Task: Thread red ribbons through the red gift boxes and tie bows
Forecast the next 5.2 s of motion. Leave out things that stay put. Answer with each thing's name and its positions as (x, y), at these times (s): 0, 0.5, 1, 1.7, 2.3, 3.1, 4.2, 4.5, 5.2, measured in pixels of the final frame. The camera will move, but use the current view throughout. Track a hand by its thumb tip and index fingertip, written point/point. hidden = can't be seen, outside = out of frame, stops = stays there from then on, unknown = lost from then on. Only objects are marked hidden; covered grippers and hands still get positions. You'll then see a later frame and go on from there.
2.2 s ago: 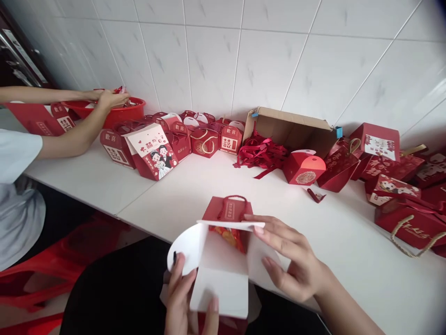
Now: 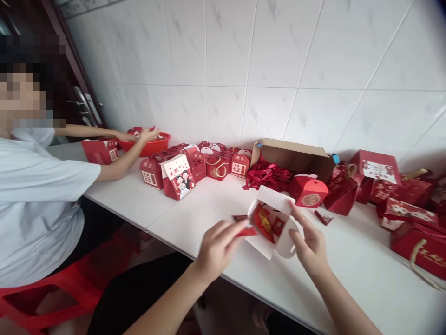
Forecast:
red gift box with arched flaps and cream label: (270, 223) (264, 223) (270, 234) (255, 235) (247, 240) (249, 219) (257, 225) stops
red satin ribbon: hidden hidden hidden hidden hidden (394, 172) (304, 236) (305, 239) (305, 248)
left hand: (232, 231)/(240, 223) (172, 204)/(163, 192) (256, 254)/(260, 221) (242, 215)/(244, 198) (246, 219)/(246, 212) (251, 236)/(253, 218) (251, 212)/(256, 211) stops
right hand: (290, 228)/(289, 203) (285, 229)/(285, 205) (297, 226)/(288, 202) (266, 243)/(266, 229) (271, 205)/(264, 201) (442, 136)/(430, 130) (283, 205)/(276, 204) (283, 209)/(276, 206) (285, 224)/(274, 219)

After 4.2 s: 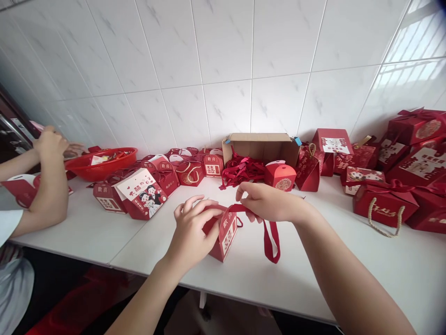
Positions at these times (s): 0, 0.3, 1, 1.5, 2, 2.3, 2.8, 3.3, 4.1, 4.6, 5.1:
red gift box with arched flaps and cream label: (222, 233) (223, 234) (223, 234) (222, 235) (223, 234) (222, 234) (217, 233) (213, 229) (220, 240) (224, 246) (220, 240)
red satin ribbon: (268, 233) (270, 236) (272, 245) (272, 244) (273, 241) (268, 243) (242, 237) (239, 235) (234, 232) (243, 238) (199, 219)
left hand: (218, 219)/(224, 216) (221, 218)/(225, 216) (219, 219)/(224, 216) (217, 219)/(222, 215) (217, 219)/(222, 216) (216, 217)/(219, 216) (209, 194)/(209, 197) (192, 216)/(191, 215) (197, 223)/(193, 213) (204, 233)/(203, 222) (148, 237)/(132, 224)
right hand: (246, 205)/(240, 205) (247, 209)/(239, 208) (250, 224)/(240, 221) (240, 225)/(234, 221) (242, 216)/(240, 212) (237, 216)/(235, 213) (218, 196)/(220, 202) unknown

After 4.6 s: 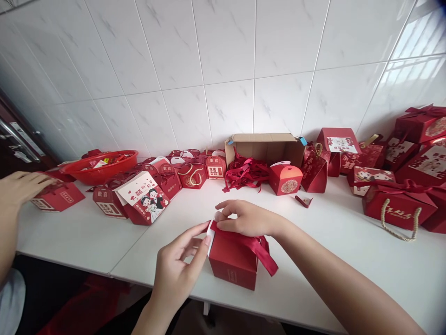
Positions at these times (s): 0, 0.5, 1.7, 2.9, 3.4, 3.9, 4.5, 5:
red gift box with arched flaps and cream label: (234, 255) (229, 248) (229, 248) (226, 254) (217, 269) (220, 283) (225, 277) (225, 277)
red satin ribbon: (256, 247) (207, 226) (176, 239) (210, 235) (199, 253) (208, 262) (222, 198) (213, 204)
left hand: (211, 240)/(209, 228) (151, 243)/(133, 230) (170, 234)/(177, 216) (170, 218)/(186, 215) (172, 185)/(183, 177) (189, 162)/(205, 156) (208, 161)/(221, 176) (230, 192)/(234, 197)
right hand: (219, 226)/(218, 234) (274, 213)/(269, 227) (269, 219)/(260, 225) (282, 198)/(280, 197) (278, 176)/(273, 181) (258, 156)/(251, 161) (242, 160)/(240, 164) (233, 184)/(230, 196)

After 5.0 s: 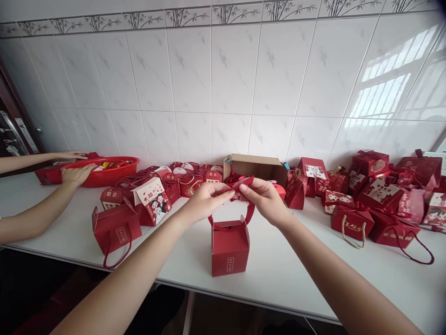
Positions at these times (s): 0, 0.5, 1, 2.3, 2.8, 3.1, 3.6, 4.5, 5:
red gift box with arched flaps and cream label: (230, 248) (230, 248) (229, 245) (230, 245) (231, 251) (228, 251) (235, 243) (233, 252) (254, 250)
red satin ribbon: (236, 191) (228, 197) (229, 219) (230, 234) (230, 237) (228, 238) (234, 226) (232, 236) (256, 235)
left hand: (237, 192)/(238, 197) (231, 191)/(230, 201) (190, 225)/(193, 218) unknown
right hand: (241, 186)/(237, 195) (242, 194)/(232, 197) (275, 212)/(278, 223) (246, 227)/(261, 239) (251, 228)/(256, 248) (254, 236)/(255, 231) (238, 222)/(240, 229) (246, 240)/(250, 241) (278, 233)/(278, 237)

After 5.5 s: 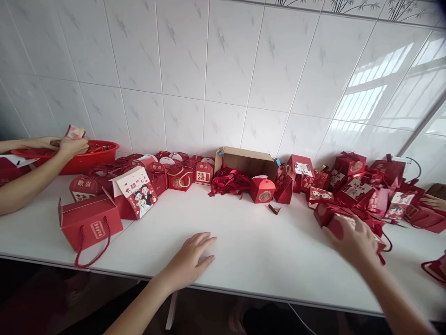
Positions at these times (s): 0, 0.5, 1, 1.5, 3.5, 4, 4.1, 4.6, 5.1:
red gift box with arched flaps and cream label: (346, 231) (363, 233) stops
red satin ribbon: (373, 244) (382, 260) (382, 260) (382, 260) hidden hidden hidden hidden hidden
left hand: (211, 256)/(217, 240) (207, 245)/(207, 234) (204, 243)/(206, 235) (201, 246)/(204, 234) (219, 198)/(215, 191) (218, 198)/(215, 192) (217, 197)/(214, 192) (220, 200)/(219, 196) (218, 201)/(220, 199)
right hand: (324, 228)/(331, 221) (286, 260)/(285, 247) (292, 257)/(285, 251) (287, 261)/(281, 253) (433, 249)/(439, 248) (441, 249)/(441, 247) unknown

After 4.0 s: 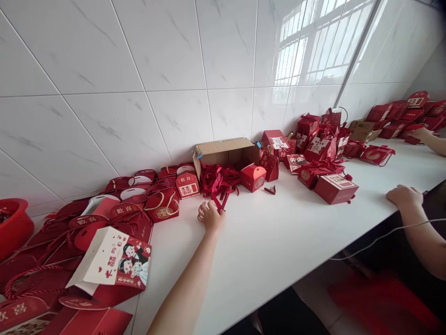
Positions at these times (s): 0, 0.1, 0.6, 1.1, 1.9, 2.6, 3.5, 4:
small red gift box with gold round emblem: (253, 177) (253, 177) (253, 177) (251, 179) (250, 181) (250, 187) (233, 203) (233, 203)
red satin ribbon: (219, 204) (220, 204) (221, 199) (217, 200) (221, 196) (220, 201) (238, 193) (256, 201)
dark red strip with flower-shaped end: hidden hidden hidden (223, 208) (227, 209) (215, 228) stops
left hand: (218, 207)/(211, 202) (217, 207)/(211, 202) (221, 208)/(217, 204) (221, 210)/(220, 207) (225, 211)/(225, 211) (218, 198)/(220, 204) (251, 214)/(249, 210) (229, 229)/(240, 243)

